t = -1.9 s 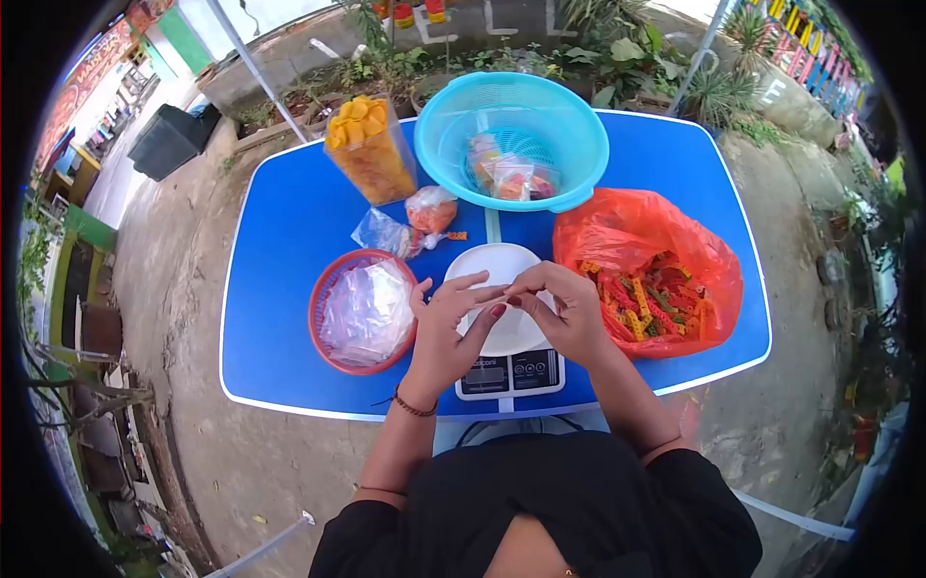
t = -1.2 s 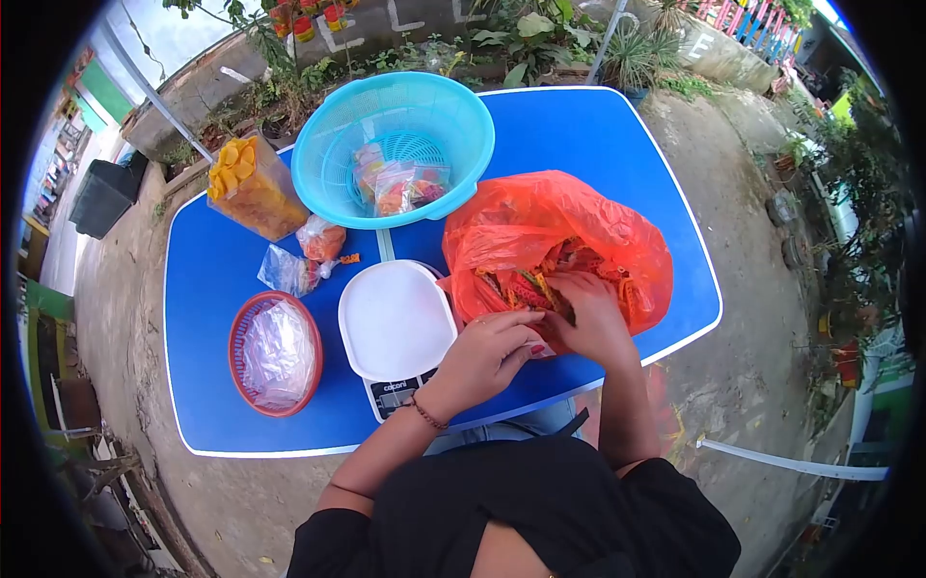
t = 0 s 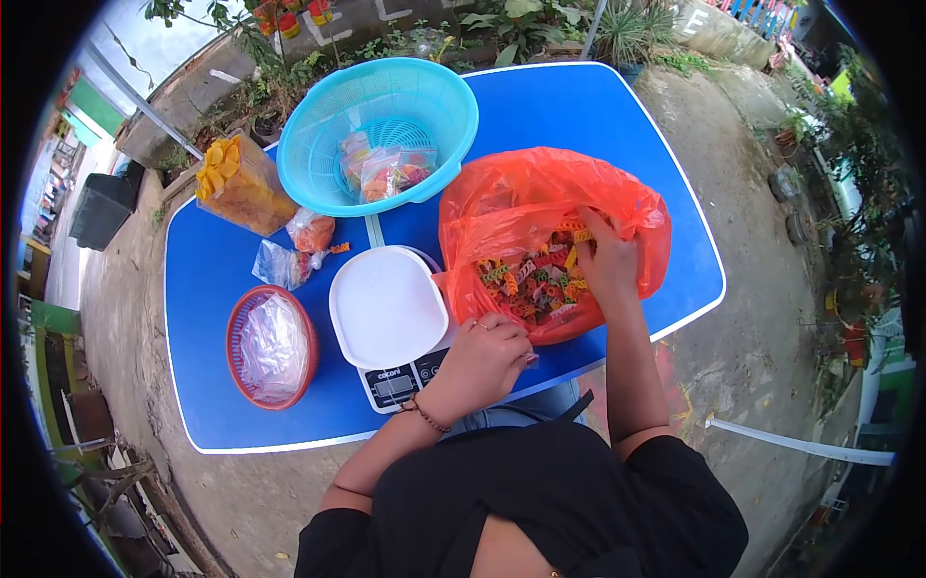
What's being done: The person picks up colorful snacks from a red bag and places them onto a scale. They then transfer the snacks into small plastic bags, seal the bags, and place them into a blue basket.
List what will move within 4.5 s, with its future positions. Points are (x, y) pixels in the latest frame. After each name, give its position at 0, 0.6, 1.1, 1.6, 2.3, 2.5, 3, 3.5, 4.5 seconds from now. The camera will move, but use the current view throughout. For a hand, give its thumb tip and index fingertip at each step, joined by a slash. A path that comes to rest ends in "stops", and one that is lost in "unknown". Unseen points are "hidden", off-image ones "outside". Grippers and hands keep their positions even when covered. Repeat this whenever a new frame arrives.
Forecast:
right hand: (583, 239)/(579, 211) (562, 272)/(549, 249) (541, 271)/(538, 252) (541, 276)/(542, 252) (587, 266)/(580, 259) (558, 303)/(557, 297) (549, 299)/(543, 293) (539, 286)/(529, 275) (540, 293)/(535, 281)

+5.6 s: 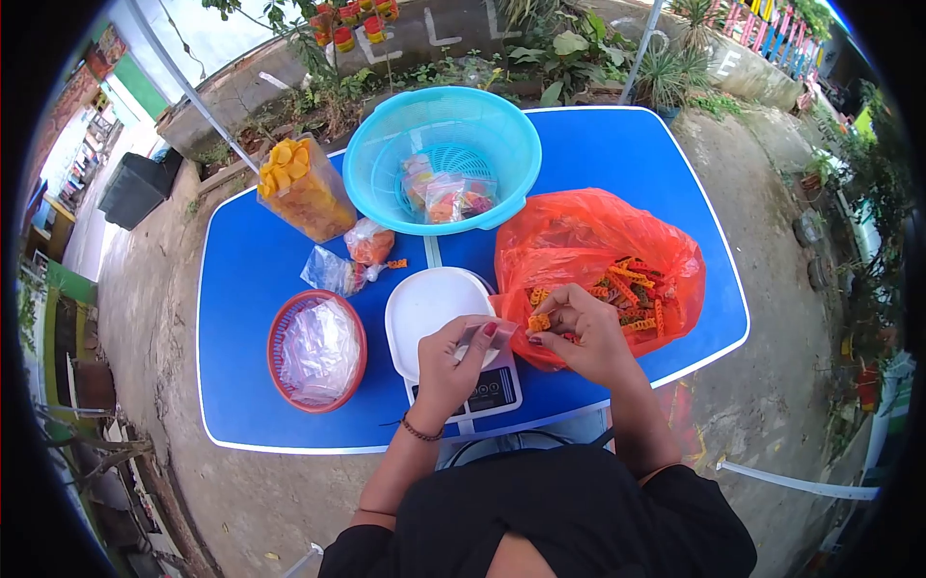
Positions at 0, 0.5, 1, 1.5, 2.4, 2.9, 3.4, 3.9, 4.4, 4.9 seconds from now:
small clear zip bag: (485, 341) (385, 344) (490, 339) (557, 307) (544, 304) (420, 324) (404, 332) (541, 342) stops
yellow-orange snack piece: (538, 324) (442, 331) (431, 329) stops
red snack piece: hidden hidden hidden hidden hidden (482, 343) (446, 339) stops
left hand: (489, 326)/(497, 323) (391, 339)/(397, 329) (489, 330)/(500, 321) (554, 302)/(567, 296) (541, 295)/(555, 289) (407, 314)/(426, 309) (389, 324)/(410, 317) (532, 325)/(556, 319) (535, 327)/(558, 321) (535, 332)/(559, 325)
right hand: (540, 334)/(540, 311) (447, 337)/(432, 318) (529, 347)/(522, 336) (617, 307)/(615, 297) (598, 311)/(591, 295) (486, 340)/(479, 334) (477, 333)/(466, 321) (608, 283)/(598, 269) (560, 272)/(544, 252) (568, 273)/(556, 247)

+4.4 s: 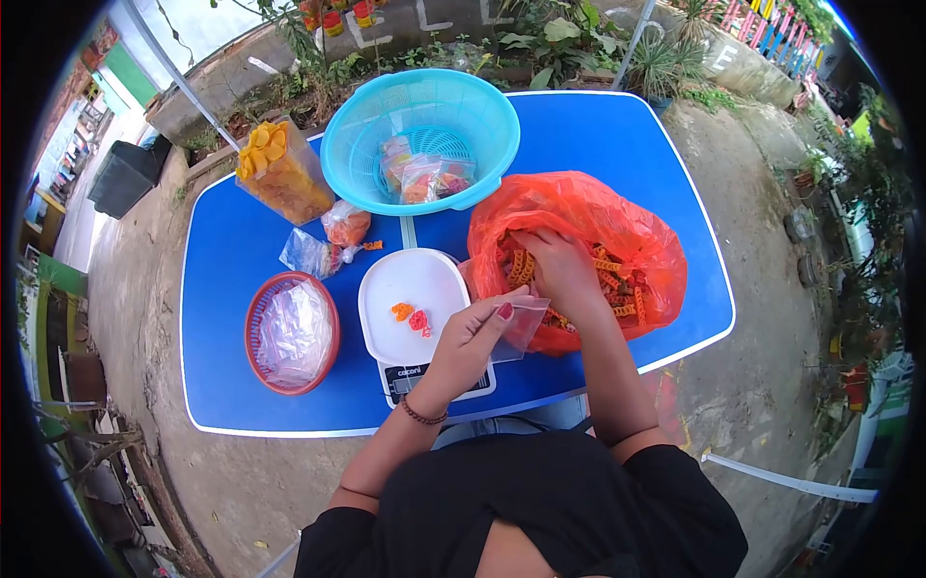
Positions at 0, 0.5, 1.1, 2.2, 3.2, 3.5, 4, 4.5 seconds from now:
small clear zip bag: (519, 325) (515, 330) (520, 333) (355, 327) (395, 364) (405, 376) (385, 370) (394, 370)
red snack piece: (418, 321) (418, 321) (418, 321) (418, 321) (418, 321) (418, 321) (418, 323) (409, 345)
red-orange snack piece: hidden hidden hidden (416, 299) (387, 304) stops
left hand: (505, 309)/(531, 303) (505, 314)/(531, 308) (510, 318)/(534, 311) (335, 317)/(354, 302) (411, 364)/(406, 349) (421, 383)/(411, 355) (378, 352)/(388, 339) (400, 362)/(392, 345)
right hand: (536, 255)/(519, 234) (544, 256)/(532, 229) (544, 260)/(537, 242) (428, 307)/(418, 291) (430, 355)/(414, 355) (428, 366)/(412, 362) (423, 336)/(418, 324) (418, 343)/(408, 336)

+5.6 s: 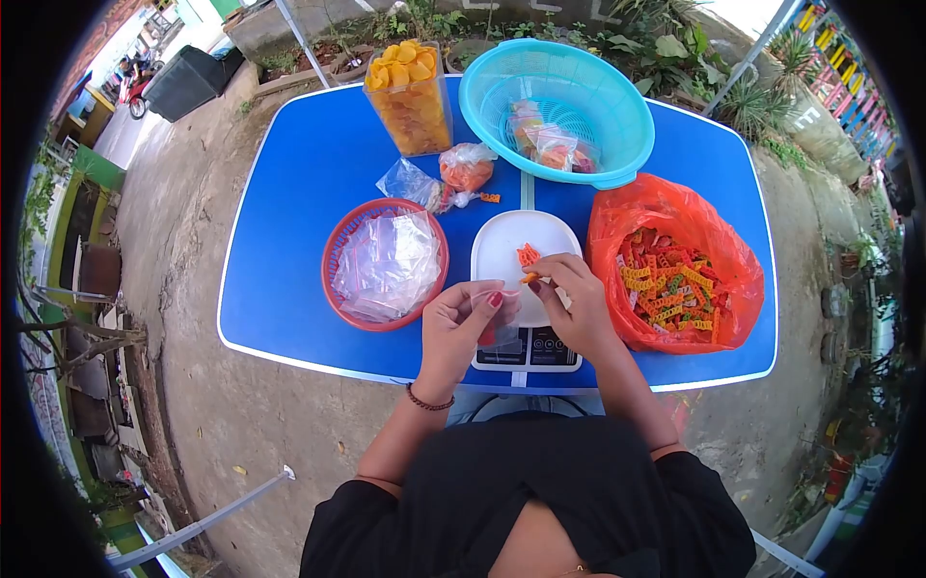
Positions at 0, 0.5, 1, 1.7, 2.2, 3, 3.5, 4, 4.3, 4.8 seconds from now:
small clear zip bag: (496, 314) (503, 324) (481, 300) (507, 314) (508, 323) (505, 317) (504, 315) (509, 322) (517, 334) (523, 318)
yellow-orange snack piece: (530, 277) (524, 308) (481, 306) hidden hidden hidden hidden hidden hidden hidden
red-orange snack piece: (528, 256) (528, 256) (528, 257) (533, 290) (514, 305) (497, 310) hidden hidden hidden (513, 329)
pinkish-red snack piece: (559, 267) (559, 267) (559, 267) (559, 267) (559, 267) (554, 275) (552, 279) (525, 303) (525, 307) (526, 312)
left hand: (493, 296)/(499, 283) (521, 320)/(511, 296) (465, 280)/(477, 269) (519, 315)/(509, 294) (515, 309)/(517, 296) (514, 312)/(523, 287) (510, 302)/(512, 297) (528, 320)/(524, 303) (521, 309)/(536, 309) (535, 333)/(542, 296)
right hand: (536, 289)/(528, 273) (538, 307)/(537, 295) (546, 272)/(537, 251) (558, 288)/(551, 277) (547, 299)/(538, 294) (551, 296)/(535, 278) (559, 287)/(555, 270) (535, 308)/(540, 299) (539, 321)/(540, 311) (547, 311)/(539, 302)

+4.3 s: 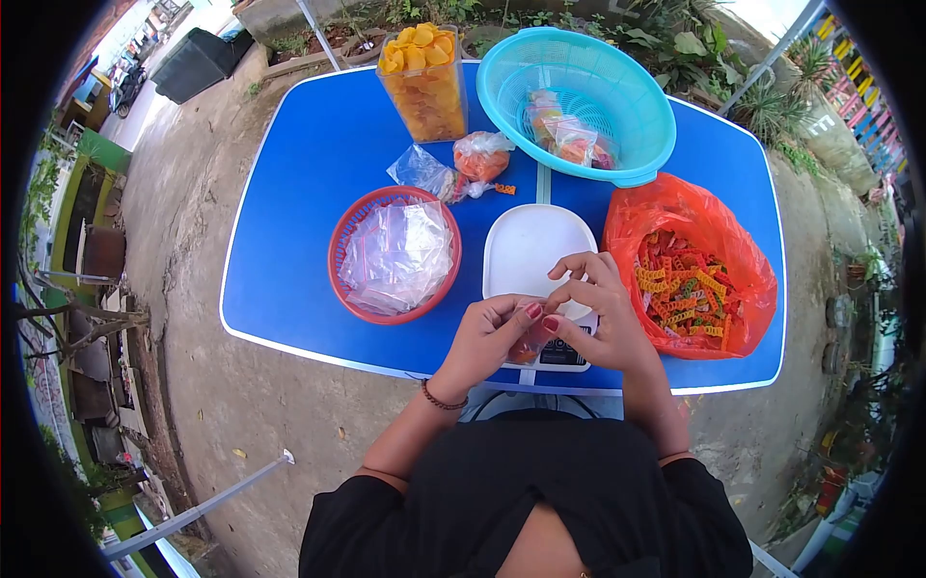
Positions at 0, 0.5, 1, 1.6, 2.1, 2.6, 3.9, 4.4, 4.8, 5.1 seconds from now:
small clear zip bag: (530, 334) (536, 318) (536, 313) (541, 308) (544, 332) (543, 328) (559, 301) (592, 224) (594, 146) (574, 141)
yellow-orange snack piece: hidden hidden hidden hidden hidden hidden (569, 330) (584, 242) hidden hidden
pinkish-red snack piece: (540, 307) (540, 312) (541, 307) (549, 309) hidden hidden (571, 295) (612, 223) hidden hidden
left hand: (536, 308)/(550, 308) (549, 335)/(557, 296) (548, 341)/(553, 296) (528, 314)/(534, 294) (526, 318)/(526, 313) (539, 321)/(540, 315) (554, 341)/(548, 297) (577, 270)/(578, 220) (599, 196)/(598, 154) (583, 218)/(591, 181)
right hand: (554, 322)/(555, 312) (562, 311)/(554, 302) (563, 312)/(563, 299) (566, 307)/(570, 303) (571, 326)/(577, 316) (561, 329)/(569, 321) (574, 334)/(591, 289) (603, 261)/(617, 248) (623, 185)/(630, 154) (606, 210)/(603, 176)

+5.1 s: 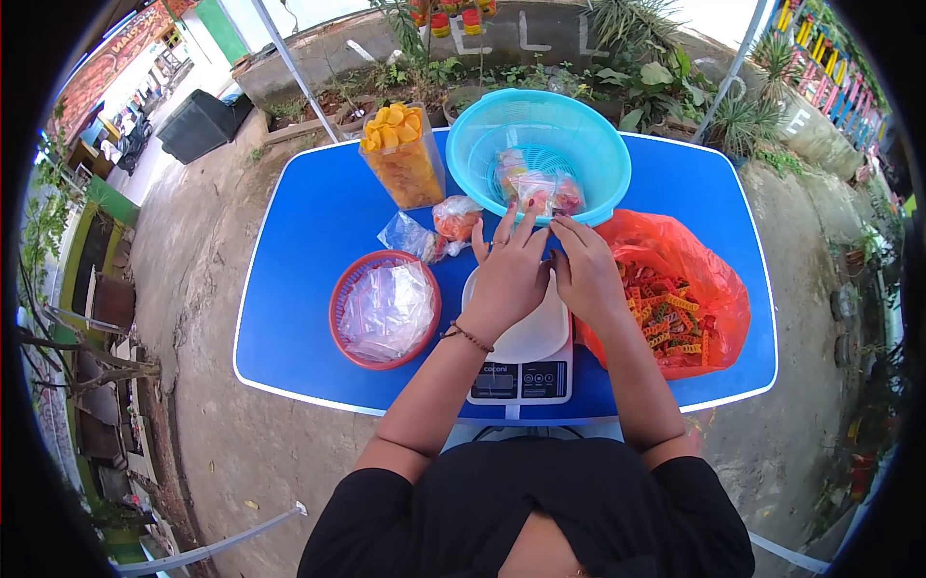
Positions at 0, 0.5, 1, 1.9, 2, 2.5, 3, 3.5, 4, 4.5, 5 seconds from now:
small clear zip bag: hidden hidden (402, 321) (555, 343) (568, 353) (560, 372) (566, 367) (597, 338) (593, 352) (595, 358) (585, 364)
left hand: (544, 262)/(547, 229) (409, 314)/(406, 285) (392, 331)/(388, 314) (551, 347)/(549, 344) (560, 358)/(559, 350) (568, 392)/(574, 361) (564, 364)/(576, 354) (593, 324)/(606, 313) (591, 337)/(600, 324) (596, 343)/(603, 329) (583, 346)/(594, 337)
right hand: (562, 252)/(556, 223) (420, 299)/(402, 274) (422, 309)/(414, 308) (573, 349)/(575, 336) (581, 361)/(584, 349) (580, 382)/(577, 374) (631, 314)/(626, 295) (633, 317)/(625, 304) (626, 293)/(619, 268) (626, 308)/(625, 295) (636, 296)/(632, 284)

